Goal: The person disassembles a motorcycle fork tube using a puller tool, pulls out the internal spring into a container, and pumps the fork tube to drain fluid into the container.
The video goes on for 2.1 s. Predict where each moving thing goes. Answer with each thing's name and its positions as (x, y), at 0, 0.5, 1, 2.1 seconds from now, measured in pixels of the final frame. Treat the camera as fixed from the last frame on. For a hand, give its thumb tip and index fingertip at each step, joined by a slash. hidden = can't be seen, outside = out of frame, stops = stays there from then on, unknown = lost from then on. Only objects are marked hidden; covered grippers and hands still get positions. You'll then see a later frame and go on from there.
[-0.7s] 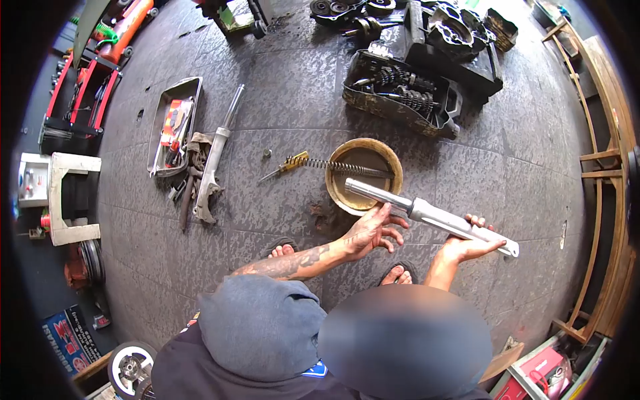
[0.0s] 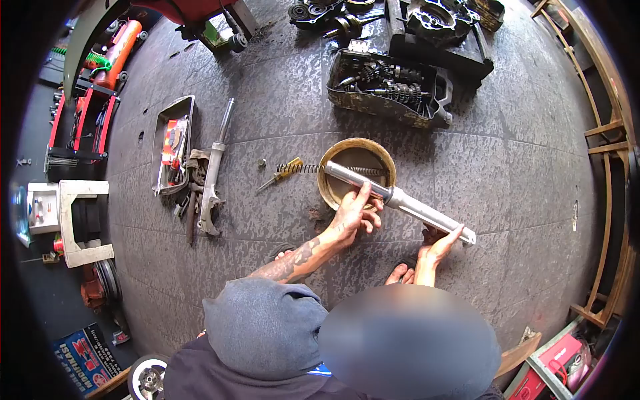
silver motorcycle fork tube: (403, 201) (406, 204) (396, 218) (347, 167)
left hand: (368, 183)/(380, 197) (368, 183)/(382, 201) (354, 191)/(375, 194) (291, 154)/(311, 155)
right hand: (464, 227)/(452, 220) (464, 226)/(451, 219) (458, 246)/(436, 228) (422, 175)/(410, 163)

